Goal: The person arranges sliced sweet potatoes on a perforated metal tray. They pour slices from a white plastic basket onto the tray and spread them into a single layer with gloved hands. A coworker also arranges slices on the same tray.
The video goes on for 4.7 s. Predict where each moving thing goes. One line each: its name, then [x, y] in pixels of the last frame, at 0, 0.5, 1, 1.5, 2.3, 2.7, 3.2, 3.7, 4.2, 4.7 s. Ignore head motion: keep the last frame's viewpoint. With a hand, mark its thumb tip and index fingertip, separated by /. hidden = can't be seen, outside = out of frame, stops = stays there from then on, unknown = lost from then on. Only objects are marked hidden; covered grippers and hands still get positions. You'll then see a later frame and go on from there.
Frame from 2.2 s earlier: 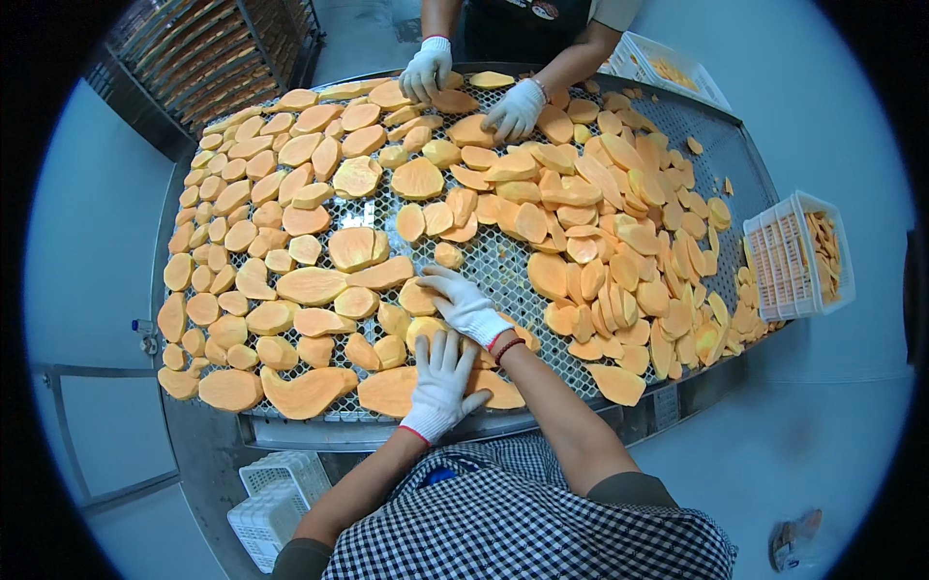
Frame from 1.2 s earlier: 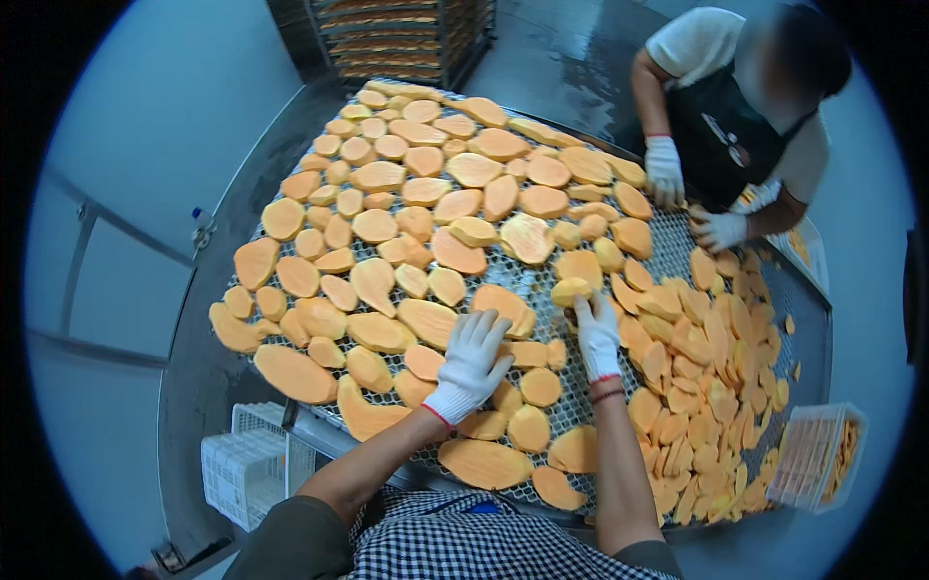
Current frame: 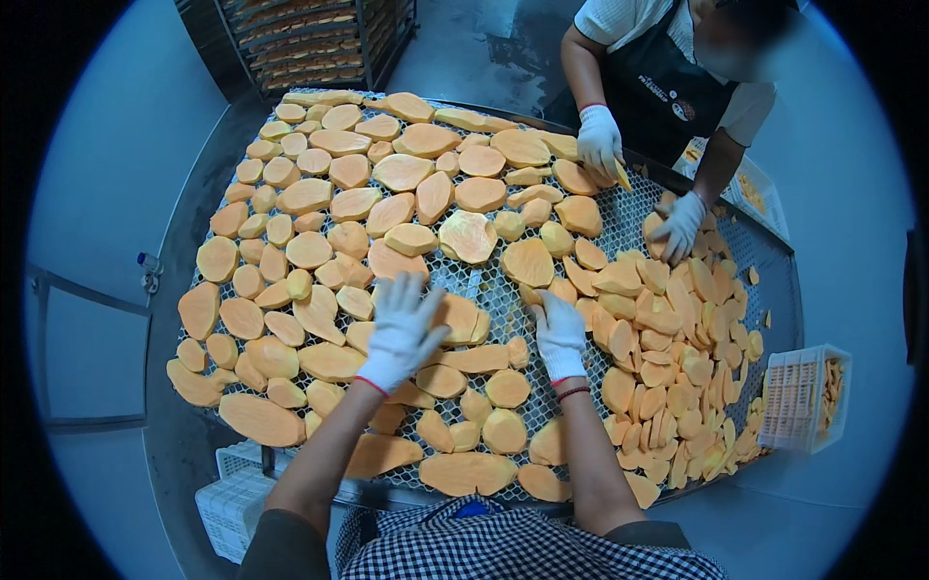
small rounded sweet potato slice: [531, 296] [451, 278] stops
thick oval sweet potato slice: hidden [549, 330] [544, 330] [505, 318] [487, 281] stops
oblong sweet potato slice: hidden [569, 301] [569, 301] [569, 301] [569, 301] [540, 319] hidden hidden hidden [508, 329]
round sweet potato slice: hidden hidden hidden [584, 313] [584, 313] [584, 313] [578, 310] [563, 304] [532, 303] [534, 305]
oval sweet potato slice: hidden hidden hidden hidden hidden hidden hidden hidden [591, 337] [573, 343]
left hand: [441, 325]/[436, 290] [459, 335]/[442, 293] [454, 332]/[444, 295] [456, 333]/[464, 302] [453, 335]/[462, 300] [453, 335]/[461, 299] [514, 360]/[520, 317] [508, 364]/[519, 325] [498, 360]/[507, 317] [515, 430]/[526, 384]
right hand: [529, 310]/[540, 293] [458, 296]/[463, 273] [538, 351]/[555, 327] [496, 335]/[491, 329] [484, 317]/[482, 301] [525, 333]/[527, 305] [571, 325]/[587, 302] [557, 311]/[576, 287] [524, 317]/[543, 283] [562, 382]/[583, 348]

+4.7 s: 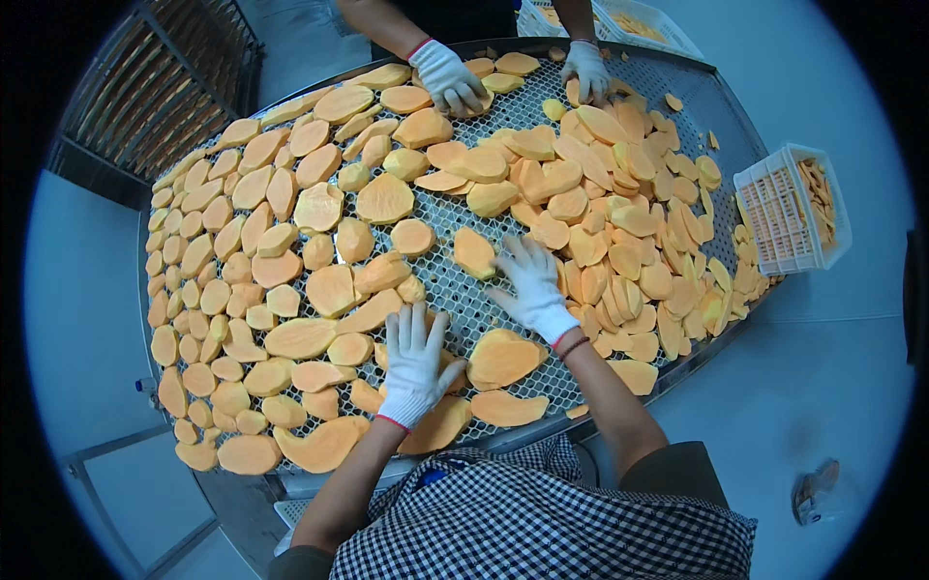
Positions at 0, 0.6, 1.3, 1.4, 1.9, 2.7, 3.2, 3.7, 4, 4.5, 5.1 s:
oval sweet potato slice: [473, 252] [462, 329] stops
broad oval sweet potato slice: [546, 276] [546, 276] [466, 278] [448, 283] stops
yellowish sweet potato slice: [492, 199] [492, 199] [492, 199] [492, 199] [492, 199] [483, 204] [460, 214] [463, 210] [465, 208] hidden hidden
left hand: [458, 364]/[441, 314] [459, 358]/[437, 314] [466, 366]/[449, 324] [467, 364]/[450, 324] [465, 362]/[451, 326] [424, 257]/[426, 226] [443, 267]/[438, 235] [446, 246]/[436, 210] [442, 238]/[441, 208] [420, 231]/[421, 207] [579, 352]/[560, 290]
right hand: [489, 295]/[492, 252] [473, 315]/[454, 308] [477, 281]/[466, 249] [459, 284]/[441, 257] [522, 241]/[524, 215] [494, 226]/[492, 189] [468, 224]/[472, 198] [448, 198]/[448, 185] [482, 175]/[481, 153] [557, 241]/[562, 213] [631, 315]/[662, 289]

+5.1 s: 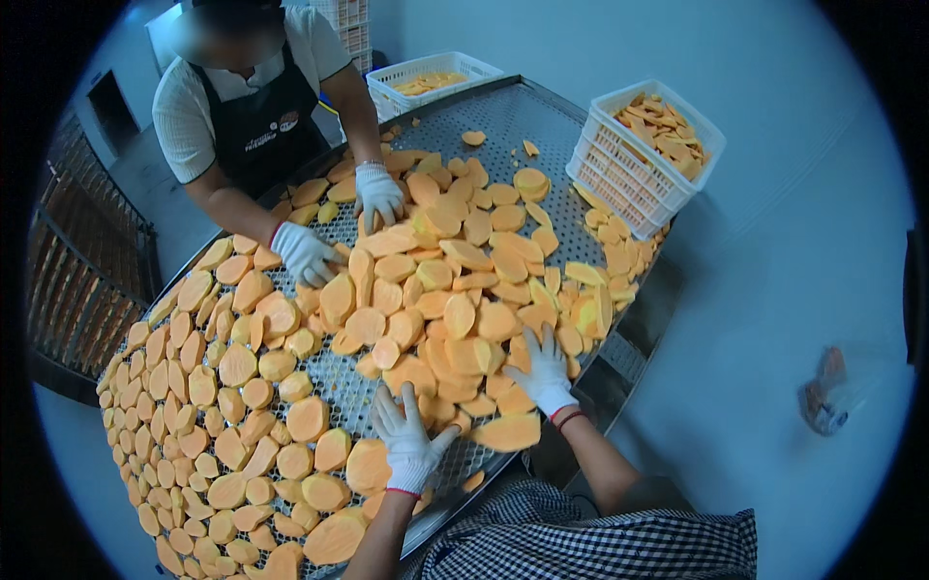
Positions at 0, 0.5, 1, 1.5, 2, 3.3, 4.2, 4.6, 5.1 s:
large pointed sweet potato slice: [507, 432] [534, 336] [535, 323] [508, 344] [486, 342] [457, 456] stops
long tapered sweet potato slice: hidden hidden hidden hidden [540, 318] [463, 388] [428, 429] stops
left hand: [455, 429]/[403, 386] [474, 294]/[430, 272] [455, 285]/[419, 256] [520, 376]/[481, 342] [478, 418]/[455, 383] [462, 487]/[417, 454] [472, 479]/[424, 442] [442, 476]/[396, 447] [419, 458]/[377, 435]
right hand: [504, 369]/[527, 327] [505, 313]/[513, 302] [522, 329]/[521, 292] [527, 349]/[512, 308] [548, 323]/[546, 305] [486, 393]/[465, 367] [429, 373]/[418, 353] [455, 389]/[438, 367] [411, 409]/[391, 404]

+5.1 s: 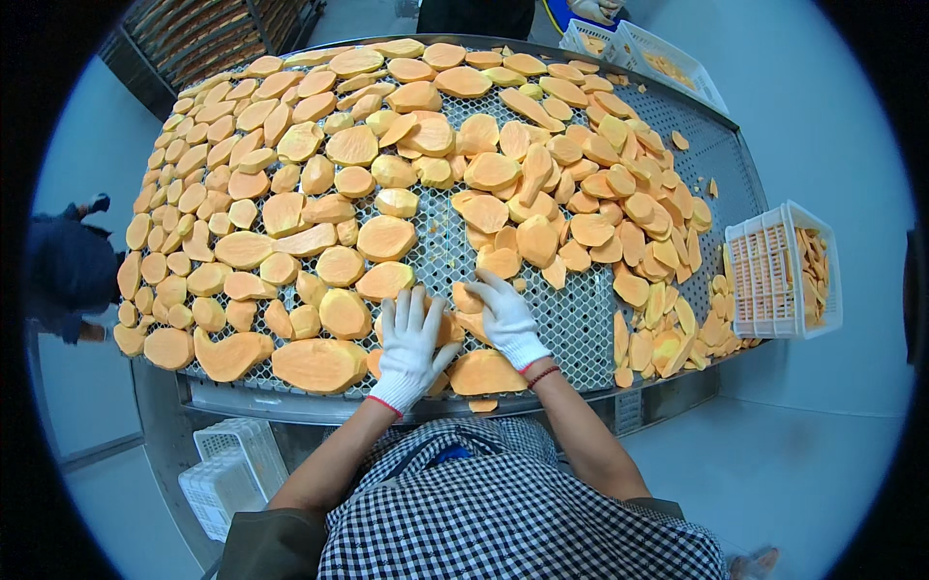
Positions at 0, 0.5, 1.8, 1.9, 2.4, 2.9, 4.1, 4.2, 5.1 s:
thick orange sweet potato slice: hidden hidden hidden [541, 269] [541, 269] [541, 269] [534, 279] [528, 262] [476, 261]
left hand: [456, 347]/[439, 299] [467, 329]/[456, 286] [451, 302]/[439, 259] stops
right hand: [482, 300]/[469, 282] [482, 299]/[487, 259] [492, 261]/[500, 237] [482, 273]/[487, 246] [471, 289]/[471, 273] [484, 265]/[479, 257] [534, 304]/[543, 266] [526, 284]/[539, 251] [455, 230]/[469, 204]

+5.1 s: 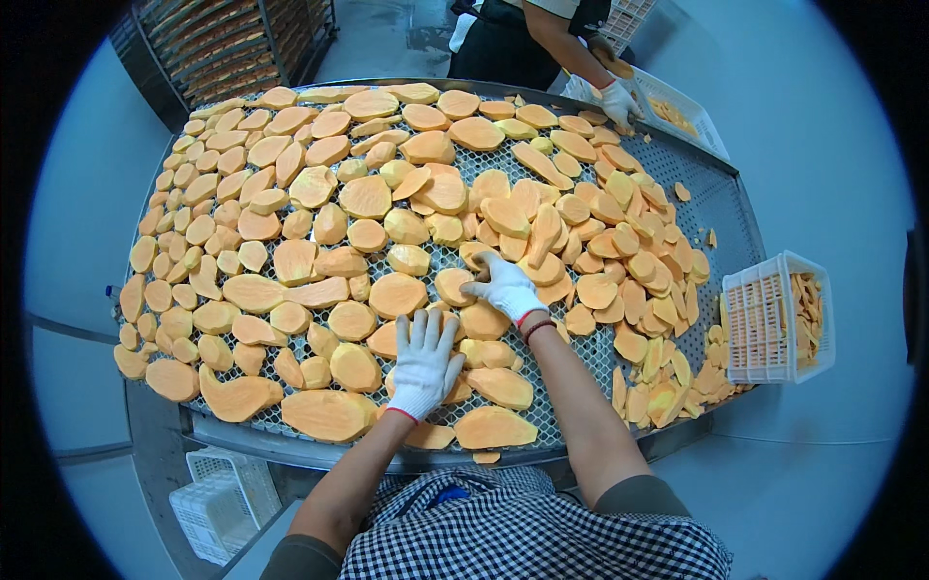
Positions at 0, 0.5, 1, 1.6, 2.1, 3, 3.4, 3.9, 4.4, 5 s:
left hand: [460, 357]/[450, 320] [460, 358]/[450, 321] [456, 359]/[447, 323] [450, 360]/[443, 324] [452, 358]/[447, 322] [444, 356]/[439, 320] [471, 316]/[471, 270] [458, 267]/[466, 249] [460, 310]/[457, 271] [457, 309]/[454, 276]
right hand: [463, 286]/[476, 259] [483, 268]/[477, 246] [476, 284]/[465, 263] [462, 251]/[466, 232] [595, 250]/[607, 231] [578, 328]/[576, 288] [531, 318]/[539, 276] [509, 287]/[513, 248] [478, 273]/[471, 250] [467, 280]/[468, 245]

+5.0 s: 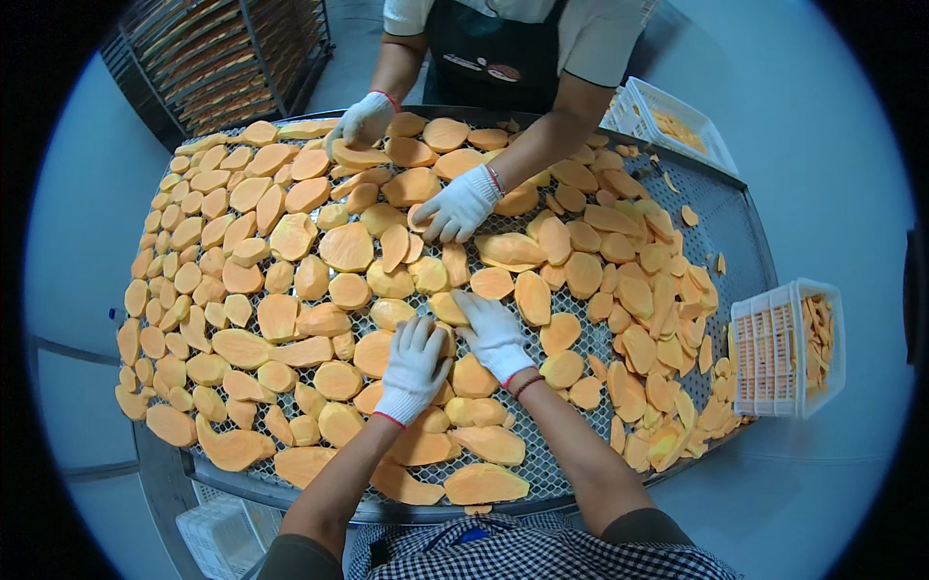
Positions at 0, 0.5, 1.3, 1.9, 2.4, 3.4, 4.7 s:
large pointed sweet potato slice: [485, 484] [485, 484] [485, 484] [485, 484] [485, 484] [541, 471] [546, 471]
left hand: [446, 361]/[441, 329] [440, 359]/[436, 328] [403, 328]/[389, 297] [360, 309]/[348, 282] [500, 443]/[497, 400] [525, 488]/[515, 447] [537, 486]/[526, 449]
right hand: [457, 328]/[456, 292] [488, 301]/[485, 274] [495, 353]/[506, 316] [481, 353]/[485, 315] [539, 371]/[565, 333] [542, 478]/[542, 446] [521, 400]/[511, 385]

